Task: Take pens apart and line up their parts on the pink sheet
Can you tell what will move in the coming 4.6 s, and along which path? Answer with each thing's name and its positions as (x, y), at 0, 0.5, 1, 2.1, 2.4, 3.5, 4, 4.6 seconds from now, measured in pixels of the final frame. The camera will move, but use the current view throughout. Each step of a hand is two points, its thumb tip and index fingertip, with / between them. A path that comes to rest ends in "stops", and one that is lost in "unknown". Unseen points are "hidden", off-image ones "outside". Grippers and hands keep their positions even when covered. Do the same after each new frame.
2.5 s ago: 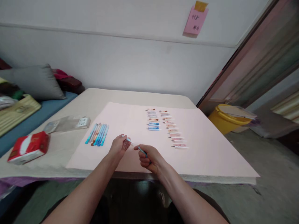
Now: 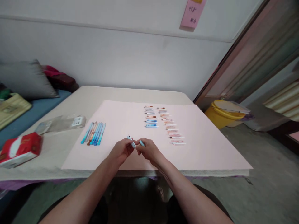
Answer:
teal pen barrel: (142, 144) (145, 145) (138, 143) (140, 144) (142, 145) (149, 136) (153, 132) (150, 129)
light blue pen front section: (132, 143) (135, 147) (135, 144) (133, 140) (134, 140) (146, 135) (151, 133) (151, 132)
thin pen refill: (132, 140) (136, 145) (133, 142) (135, 139) (137, 141) (146, 134) (150, 132) (150, 131)
left hand: (134, 141)/(133, 140) (136, 145)/(134, 142) (137, 142)/(135, 139) (140, 143)/(138, 142) (141, 144)/(138, 143) (136, 135)/(135, 136) (134, 134)/(133, 134) (131, 133)/(130, 133)
right hand: (137, 147)/(136, 146) (140, 140)/(138, 141) (134, 141)/(134, 141) (136, 142)/(132, 140) (137, 143)/(133, 141) unknown

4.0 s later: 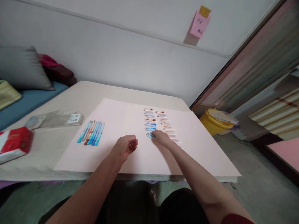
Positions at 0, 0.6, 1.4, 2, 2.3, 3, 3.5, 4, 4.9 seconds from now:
teal pen barrel: (95, 139) (95, 139) (95, 139) hidden hidden (142, 153) (143, 160) (138, 151) (142, 153)
light blue pen front section: (100, 127) (100, 127) (100, 127) hidden hidden (143, 137) (133, 140) (131, 141) (134, 138)
left hand: (137, 136)/(136, 137) (134, 136)/(133, 136) (134, 141)/(132, 142) (104, 134)/(103, 133) (108, 138)/(106, 139) (142, 145)/(141, 150) (136, 137)/(136, 136) (135, 137)/(133, 141) (137, 140)/(137, 136)
right hand: (155, 138)/(153, 137) (154, 136)/(152, 134) (142, 151)/(142, 147) (144, 164)/(142, 164) (142, 165)/(141, 164) (145, 145)/(143, 148) (141, 148)/(137, 152) (138, 149)/(138, 154) (141, 148)/(140, 152)

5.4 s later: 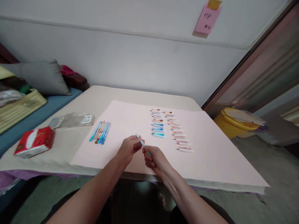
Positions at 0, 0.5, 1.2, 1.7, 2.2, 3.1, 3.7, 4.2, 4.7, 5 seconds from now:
teal pen barrel: (148, 152) (147, 152) (148, 156) (151, 155) (155, 157) (150, 148) (152, 149) (146, 155) (143, 150) (149, 148)
light blue pen front section: (140, 140) (140, 139) (133, 137) (137, 139) (130, 136) (142, 145) (144, 152) (143, 152) (140, 149) (133, 143)
thin pen refill: hidden hidden (140, 144) (142, 147) (141, 145) (142, 142) (143, 147) (142, 149) (140, 147) (133, 141)
left hand: (141, 137)/(141, 138) (142, 138)/(141, 139) (134, 135)/(133, 135) (138, 137)/(136, 137) (131, 134)/(130, 134) (145, 145)/(144, 142) (146, 150)/(145, 146) (144, 150)/(144, 147) (143, 147)/(142, 145) (133, 141)/(131, 139)
right hand: (145, 147)/(145, 151) (145, 148)/(144, 152) (145, 148)/(144, 154) (146, 145)/(145, 151) (147, 150)/(149, 154) (146, 150)/(151, 154) (149, 144)/(148, 147) (142, 146)/(143, 150) (141, 146)/(141, 147) (145, 142)/(145, 144)

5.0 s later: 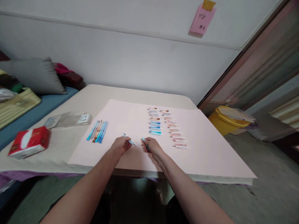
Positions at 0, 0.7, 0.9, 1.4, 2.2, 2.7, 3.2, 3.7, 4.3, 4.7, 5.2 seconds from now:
teal pen barrel: (146, 145) (149, 141) (159, 138) (163, 136) (145, 139) (145, 139) (145, 140) (156, 134) (161, 133) (162, 135) (154, 135)
light blue pen front section: (130, 141) (138, 139) (147, 139) (154, 140) hidden hidden hidden (153, 138) stops
thin pen refill: (130, 139) (139, 138) (148, 138) (154, 139) hidden hidden hidden (152, 138) stops
left hand: (131, 139)/(129, 138) (141, 138)/(139, 139) (136, 133)/(134, 134) (133, 145)/(134, 143) (142, 136)/(141, 136) (143, 137)/(142, 136) (142, 136)/(142, 136) (139, 134)/(139, 133) (141, 137)/(141, 137) stops
right hand: (142, 140)/(143, 142) (143, 142)/(144, 141) (153, 142)/(154, 140) (159, 140)/(161, 140) (145, 143)/(144, 142) (144, 143)/(144, 143) (143, 144)/(143, 142) (152, 134)/(150, 133) (160, 131)/(159, 131) (160, 133)/(158, 133) (157, 136)/(154, 136)

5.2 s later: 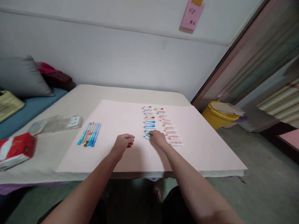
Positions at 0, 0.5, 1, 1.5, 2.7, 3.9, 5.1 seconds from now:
left hand: (135, 138)/(135, 138) (134, 138)/(134, 138) (133, 137)/(134, 137) (133, 137)/(134, 137) (146, 140)/(145, 131) (148, 137)/(144, 130) unknown
right hand: (152, 136)/(149, 135) (153, 137)/(150, 136) (154, 138)/(151, 136) (155, 136)/(152, 135) (159, 137)/(154, 135) (159, 138)/(154, 136) (161, 137)/(157, 137)

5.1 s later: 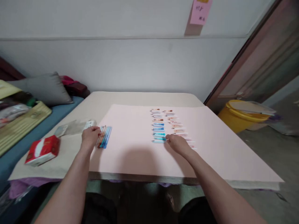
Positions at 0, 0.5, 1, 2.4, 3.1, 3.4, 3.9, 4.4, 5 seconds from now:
blue pen with pale tip: (105, 138) (105, 138) (109, 132) (137, 144) (141, 147) (142, 147) (141, 147) (141, 149) (144, 151)
blue pen with pale tip: (108, 138) (108, 138) (112, 132) (111, 139) stops
right hand: (170, 140)/(166, 140) (166, 143)/(164, 143) (152, 151)/(150, 150) (139, 147)/(139, 149) (140, 147)/(140, 149) stops

